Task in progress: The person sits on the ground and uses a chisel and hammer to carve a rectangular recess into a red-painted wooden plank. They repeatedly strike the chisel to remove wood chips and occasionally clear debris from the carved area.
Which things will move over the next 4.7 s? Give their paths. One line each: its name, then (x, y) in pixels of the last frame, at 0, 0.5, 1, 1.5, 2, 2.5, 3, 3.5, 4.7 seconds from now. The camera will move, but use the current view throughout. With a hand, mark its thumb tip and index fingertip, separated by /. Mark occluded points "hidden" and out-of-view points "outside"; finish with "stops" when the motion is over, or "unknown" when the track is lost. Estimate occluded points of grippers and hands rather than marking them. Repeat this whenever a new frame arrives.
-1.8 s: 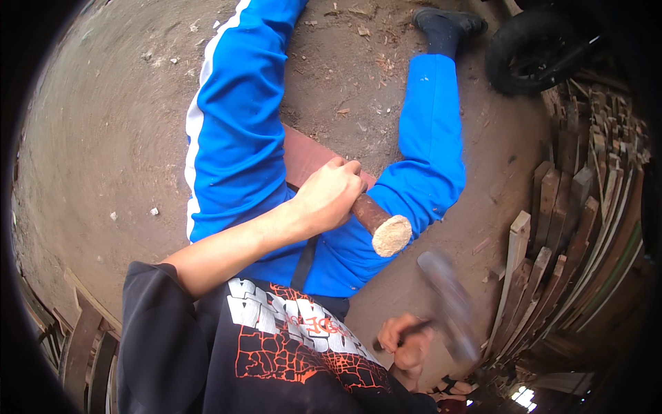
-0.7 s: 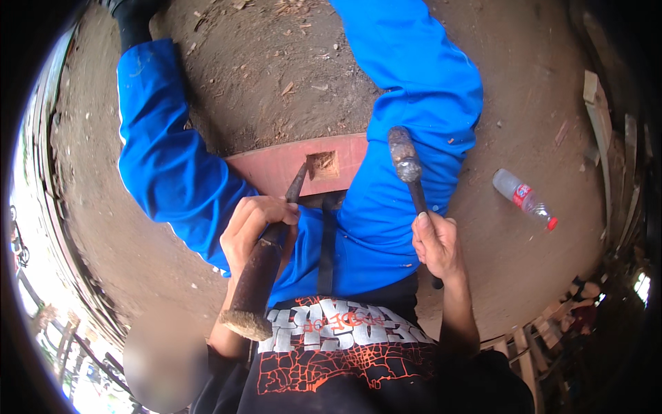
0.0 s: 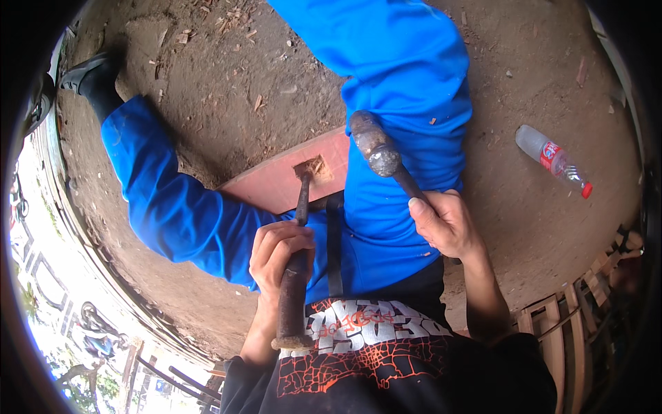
wooden-handled chisel: (296, 259) (330, 248) (380, 217) (376, 208) (383, 203) (383, 232) (371, 239) (344, 245) (311, 228)
ball-peen hammer: (407, 183) (402, 182) (433, 147) (429, 145) (440, 141) (422, 167) (415, 163) (436, 226) (355, 231)
red-painted wooden plank: (293, 176) (293, 176) (293, 176) (293, 182) (281, 161) (256, 101) (250, 104) stops
left hand: (310, 236)/(306, 241) (344, 242)/(338, 228) (378, 234)/(376, 197) (312, 211)/(286, 183) (294, 158)/(280, 129) (285, 116)/(293, 90) (254, 168)/(234, 117) (346, 237)/(355, 219) (330, 213)/(317, 203)
right hand: (411, 203)/(422, 227) (394, 281)/(400, 221) (404, 241)/(406, 191) (411, 208)/(402, 178) (419, 205)/(409, 174) (406, 246)/(397, 215) (405, 260)/(392, 221) (381, 327)/(387, 257) (351, 308)/(328, 267)

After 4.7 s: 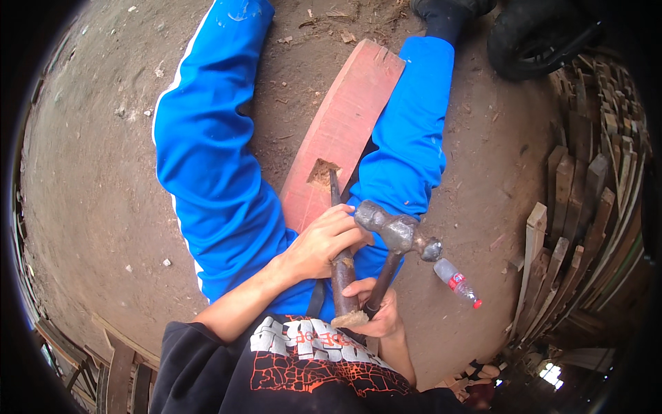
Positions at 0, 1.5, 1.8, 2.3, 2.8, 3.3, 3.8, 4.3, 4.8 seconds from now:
wooden-handled chisel: (341, 255) (350, 257) (342, 261) (339, 261) (339, 262) (328, 258) (335, 258) (347, 255) (347, 254)
ball-peen hammer: (388, 269) (404, 267) (395, 267) (389, 267) (375, 273) (360, 270) (372, 266) (398, 258) (392, 251)
left hand: (357, 251)/(364, 239) (329, 249)/(357, 234) (330, 239)/(350, 226) (330, 240)/(348, 228) (330, 245)/(350, 236) (323, 239)/(338, 232) (327, 236)/(338, 228) (351, 227)/(342, 221) (355, 218)/(341, 216)
right hand: (344, 329)/(347, 289) (370, 324)/(373, 275) (357, 327)/(363, 281) (351, 332)/(359, 286) (348, 333)/(352, 297) (339, 325)/(341, 292) (350, 329)/(351, 290) (361, 334)/(368, 282) (357, 342)/(362, 282)

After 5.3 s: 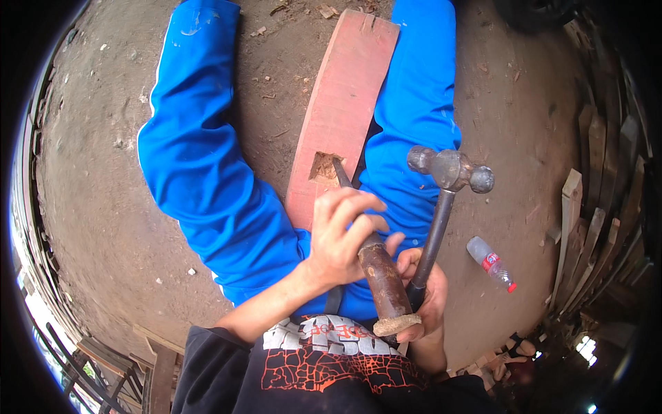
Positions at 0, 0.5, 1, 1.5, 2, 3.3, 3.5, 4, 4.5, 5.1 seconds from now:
wooden-handled chisel: (372, 252) (375, 243) (417, 191) (416, 175) (405, 198) (406, 182) (409, 185) (416, 205) (406, 194) (403, 204)
ball-peen hammer: (438, 223) (440, 216) (557, 396) (588, 364) (578, 384) outside (557, 377) (569, 317) hidden (558, 412)
left hand: (393, 233)/(379, 226) (407, 221)/(381, 231) (430, 171)/(406, 184) (422, 159)/(399, 172) (420, 177)/(395, 191) (425, 164)/(402, 178) (417, 165)/(399, 177) (431, 180)/(406, 194) (418, 172)/(398, 185) (415, 177)/(394, 191)
right hand: (389, 341)/(400, 260) (411, 347)/(410, 260) (535, 408)/(518, 374) (582, 388)/(546, 367) (561, 408)/(542, 367) outside/(509, 411) (544, 393)/(496, 385) (572, 342)/(528, 349) unknown

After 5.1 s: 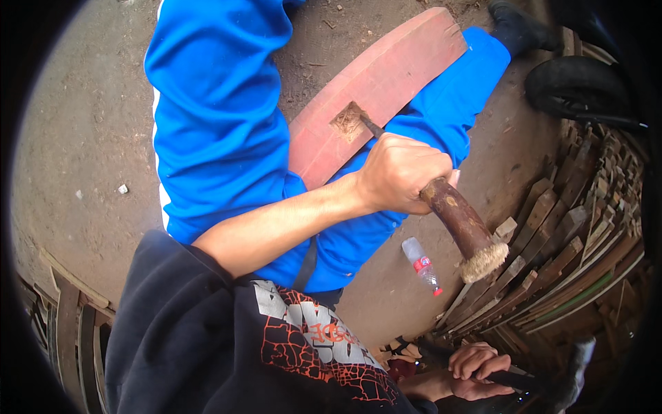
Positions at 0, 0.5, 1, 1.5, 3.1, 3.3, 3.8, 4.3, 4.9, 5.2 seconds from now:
wooden-handled chisel: (432, 189) (435, 182) (441, 165) (438, 184) (439, 200) (439, 188) (436, 185) (440, 187) (446, 178) (453, 173)
ball-peen hammer: (522, 382) (518, 378) (518, 365) (524, 339) (509, 376) (492, 356) (527, 380) (488, 346) (514, 360) (537, 376)
left hand: (451, 172)/(432, 175) (452, 174)/(434, 173) (455, 161)/(438, 160) (447, 185)/(441, 177) (453, 191)/(440, 186) (449, 186)/(442, 176) (449, 184)/(437, 178) (439, 186)/(443, 178) (450, 177)/(445, 169) (455, 173)/(448, 166)
right hand: (509, 391)/(482, 373) (510, 394)/(478, 376) (515, 362)/(479, 347) (519, 354)/(479, 343) (495, 383)/(454, 371) (460, 358)/(430, 350) (526, 394)/(492, 378) (484, 378)/(449, 366) (500, 364)/(457, 358) (534, 391)/(495, 377)

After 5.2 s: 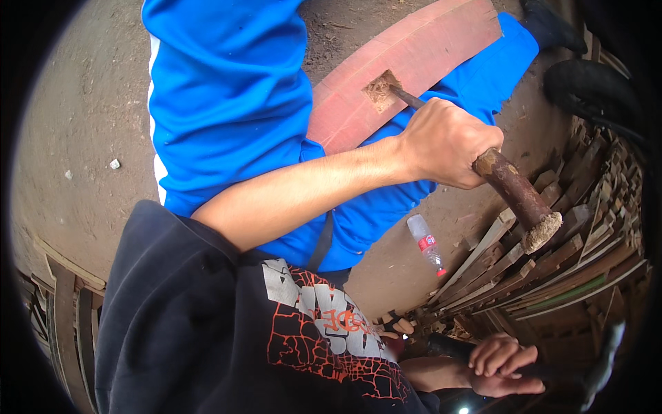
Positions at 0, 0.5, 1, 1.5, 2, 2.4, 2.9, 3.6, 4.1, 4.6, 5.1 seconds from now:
wooden-handled chisel: (483, 159) (482, 156) (490, 156) (486, 152) (493, 150) (476, 174) (470, 172) (471, 172) (465, 166) (461, 166) (441, 203)
ball-peen hammer: (543, 371) (519, 328) (547, 364) (547, 337) (552, 311) (560, 302) (544, 300) (532, 347) (524, 331) (415, 236) (389, 233)
left hand: (484, 159)/(480, 152) (482, 162)/(483, 155) (492, 159)/(484, 149) (492, 154)/(481, 149) (503, 152)/(485, 143) (479, 179)/(474, 168) (473, 175)/(470, 168) (473, 174)/(474, 168) (467, 165)/(473, 159) (479, 162)/(463, 159) (455, 201)/(445, 191)
right hand: (539, 385)/(505, 369) (511, 334)/(467, 322) (552, 364)/(521, 355) (549, 344)/(512, 333) (560, 319)/(523, 323) (564, 315)/(525, 316) (550, 314)/(511, 315) (528, 358)/(497, 343) (519, 340)/(481, 329) (408, 256)/(382, 269) (402, 213)/(379, 215)

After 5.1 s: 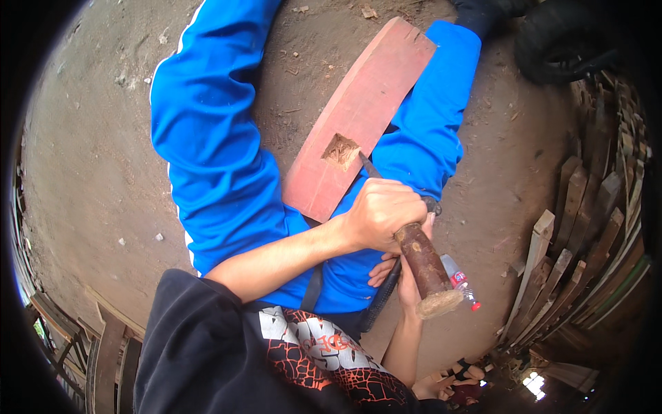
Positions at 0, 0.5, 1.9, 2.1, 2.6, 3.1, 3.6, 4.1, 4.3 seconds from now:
wooden-handled chisel: (407, 233) (383, 227) (397, 214) (403, 207) (421, 195) (430, 185) (402, 146) (260, 140) (304, 151)
ball-peen hammer: (393, 275) (415, 228) (511, 362) (510, 395) (529, 371) (515, 300) (488, 279) (408, 242) (406, 236)
left hand: (424, 227)/(405, 221) (407, 212)/(390, 219) (419, 205)/(396, 206) (419, 204)/(405, 200) (429, 193)/(419, 189) (435, 184)/(428, 179) (421, 149)/(406, 143) (308, 114)/(283, 145) (345, 133)/(323, 149)
right hand: (401, 254)/(382, 260) (403, 235)/(390, 258) (511, 381)/(510, 349) outside/(522, 375) (532, 374)/(541, 340) (532, 322)/(526, 291) (501, 275)/(482, 270) (412, 241)/(395, 250) (412, 234)/(394, 246)

